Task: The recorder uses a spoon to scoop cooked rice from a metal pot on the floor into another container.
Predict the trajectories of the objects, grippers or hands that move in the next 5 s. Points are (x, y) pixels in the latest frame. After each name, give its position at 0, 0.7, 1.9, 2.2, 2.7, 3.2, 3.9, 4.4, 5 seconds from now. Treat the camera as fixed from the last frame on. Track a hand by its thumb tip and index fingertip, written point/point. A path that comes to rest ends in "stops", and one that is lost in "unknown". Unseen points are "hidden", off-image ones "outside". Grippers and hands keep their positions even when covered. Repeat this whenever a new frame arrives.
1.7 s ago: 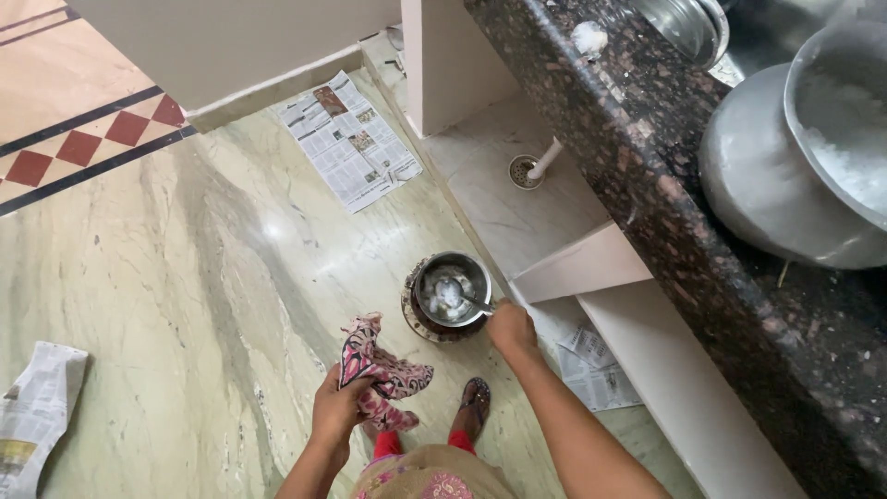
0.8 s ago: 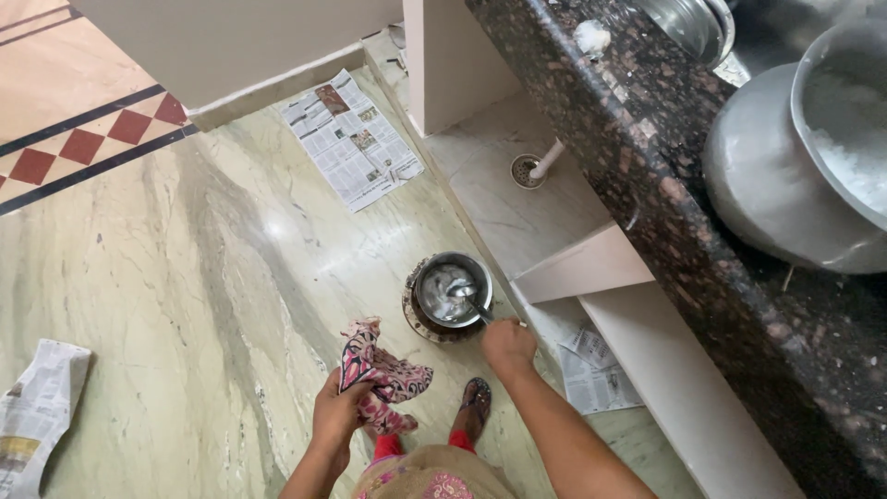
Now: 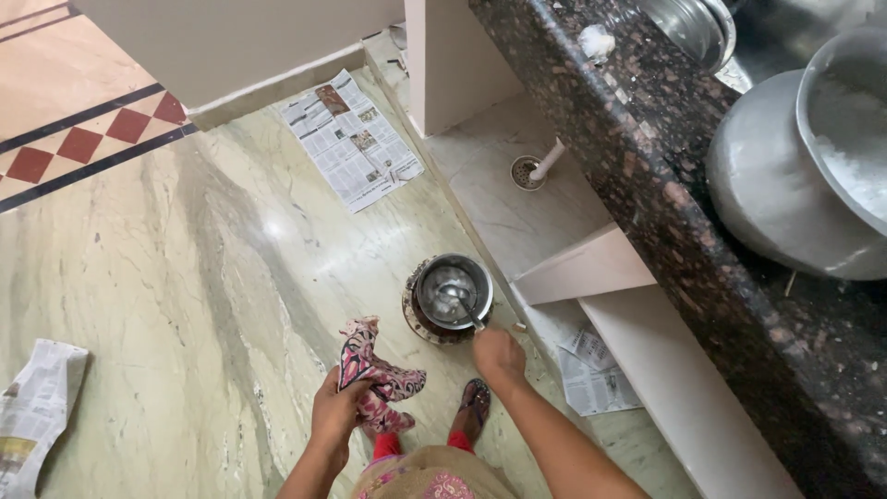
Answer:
metal spoon: (468, 309) (469, 317) (466, 313) (453, 311) (471, 303) (454, 299) (451, 304) (468, 302) (469, 289)
right hand: (479, 332)/(486, 342) (480, 343)/(491, 340) (482, 335)/(486, 335) (467, 334)/(467, 335) (483, 319)/(483, 318) (467, 321)/(466, 322) (465, 324)/(463, 325) (481, 319)/(481, 318) (481, 301)/(481, 302)

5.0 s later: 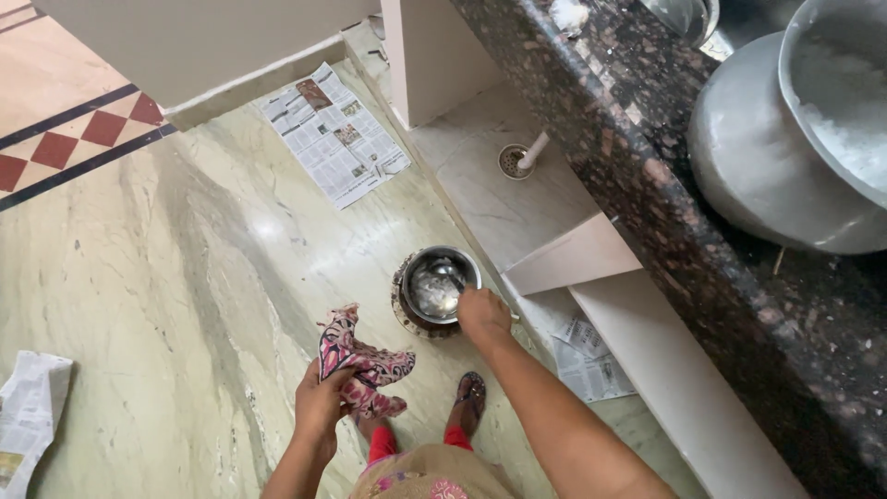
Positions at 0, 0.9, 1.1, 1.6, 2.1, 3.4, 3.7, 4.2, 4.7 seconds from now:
metal spoon: (459, 284) (466, 297) (459, 301) (462, 298) (463, 301) (460, 305) (456, 305) (455, 301) (452, 299)
right hand: (471, 296)/(471, 297) (478, 309)/(476, 309) (474, 309)/(475, 311) (484, 316)/(479, 318) (485, 319)/(481, 320) (484, 321)/(477, 329) (478, 318)/(473, 329) (475, 314)/(469, 321) (474, 312)/(468, 316)

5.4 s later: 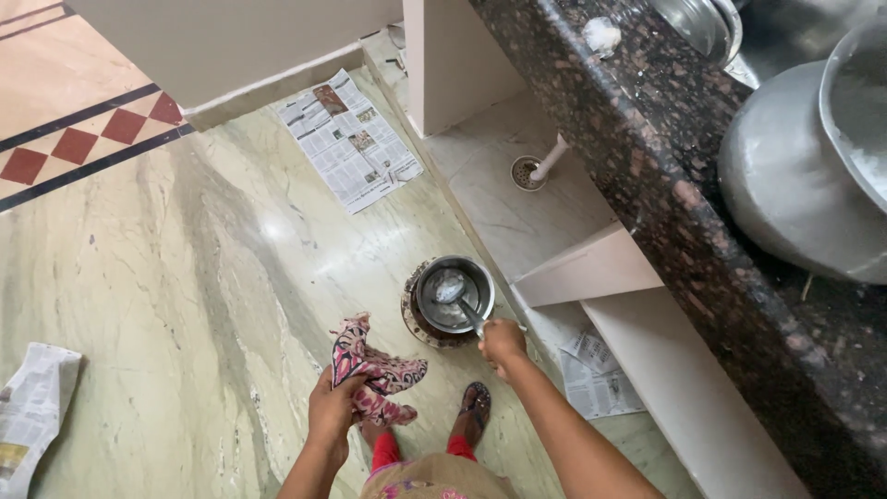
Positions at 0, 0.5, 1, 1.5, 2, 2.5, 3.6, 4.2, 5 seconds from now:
right hand: (487, 323)/(480, 327) (488, 320)/(483, 321) (490, 331)/(483, 332) (495, 331)/(490, 334) (494, 333)/(488, 333) (495, 336)/(492, 342) stops

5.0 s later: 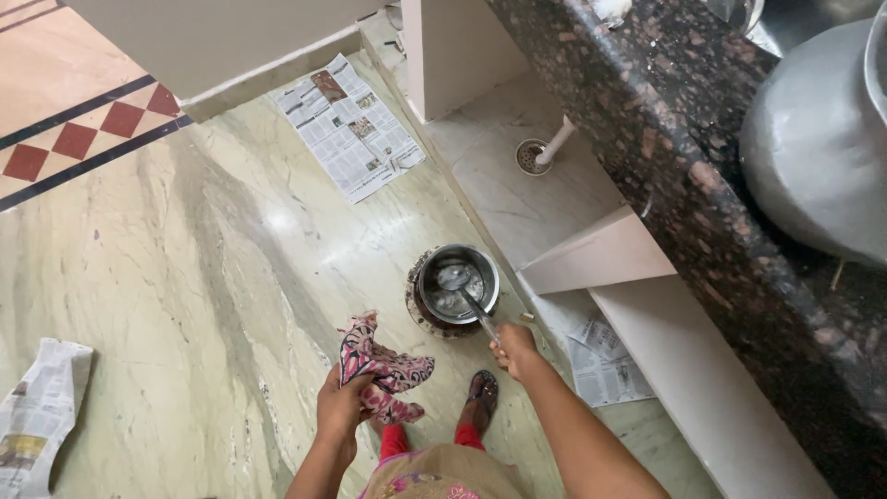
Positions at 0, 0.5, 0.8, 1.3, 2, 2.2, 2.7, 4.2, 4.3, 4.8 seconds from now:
metal spoon: (473, 304) (468, 309) (467, 308) (485, 297) (486, 300) (486, 289) (488, 298) (447, 272) (446, 273) (440, 276)
pink patterned cloth: (377, 369) (376, 369) (380, 369) (380, 368) (381, 367) (382, 366) (381, 366) (416, 311) stops
left hand: (368, 376)/(367, 363) (368, 378)/(367, 365) (370, 378)/(369, 366) (371, 376)/(369, 364) (372, 374)/(371, 362) (373, 374)/(371, 361) (373, 375)/(370, 364) (426, 313)/(411, 312) (426, 309)/(412, 308) (425, 302)/(418, 311)
right hand: (500, 329)/(495, 334) (499, 329)/(495, 334) (500, 328)/(496, 332) (506, 311)/(515, 317) (510, 312)/(517, 316) (502, 302)/(506, 303) (513, 308)/(515, 308) (473, 283)/(482, 286) (471, 285)/(481, 287) (468, 290)/(475, 290)

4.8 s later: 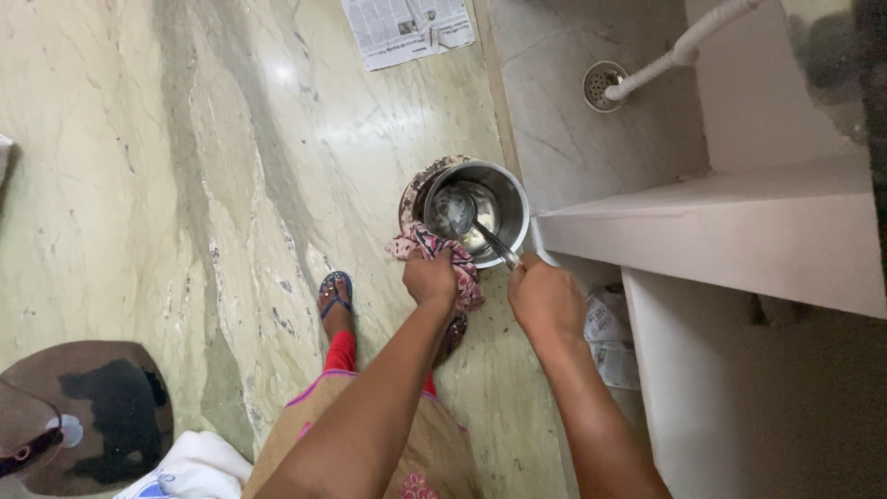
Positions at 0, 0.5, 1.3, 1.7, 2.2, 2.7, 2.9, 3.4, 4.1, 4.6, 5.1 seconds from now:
metal spoon: (486, 234) (495, 234) (488, 240) (488, 254) (497, 265) (492, 267) (499, 263) (492, 277) (503, 270) (507, 268) (512, 276)
pink patterned cloth: (439, 258) (439, 257) (334, 335) (343, 324) (362, 316) (367, 319) stops
left hand: (447, 247)/(434, 254) (443, 251)/(431, 255) (334, 349)/(331, 335) (326, 350)/(327, 334) (347, 335)/(349, 322) (354, 336)/(356, 320) stops
right hand: (519, 267)/(524, 265) (521, 271)/(527, 271) (519, 272)/(517, 272) (523, 285)/(517, 282) (523, 292)/(519, 290) (519, 294)/(516, 292) (518, 292)/(517, 290) (514, 299)/(514, 298) (526, 299)/(524, 295) (527, 299)/(527, 301) (525, 299)/(520, 321)

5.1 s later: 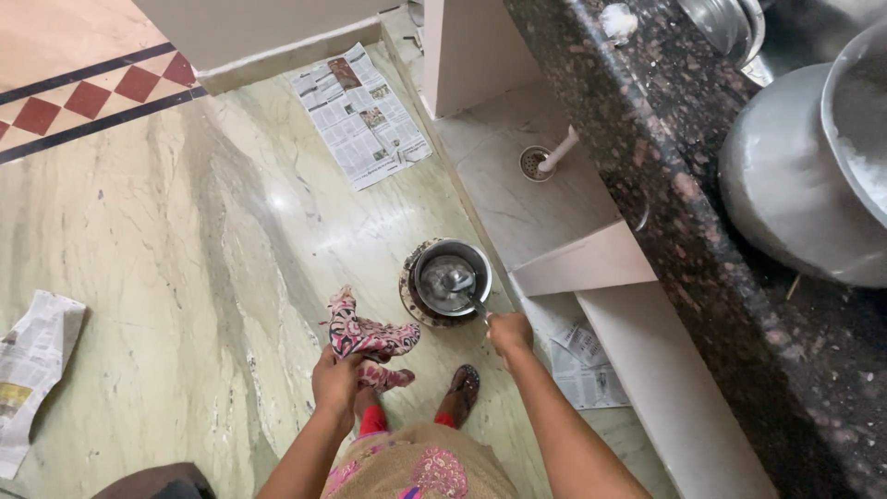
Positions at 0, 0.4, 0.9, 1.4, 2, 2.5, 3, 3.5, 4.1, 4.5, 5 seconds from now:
right hand: (488, 314)/(489, 332) (488, 310)/(491, 324) (487, 307)/(490, 321) (487, 307)/(490, 320) (508, 312)/(506, 307) (504, 311)/(498, 301) (506, 314)/(500, 303) (504, 314)/(500, 306) (504, 305)/(503, 310) stops

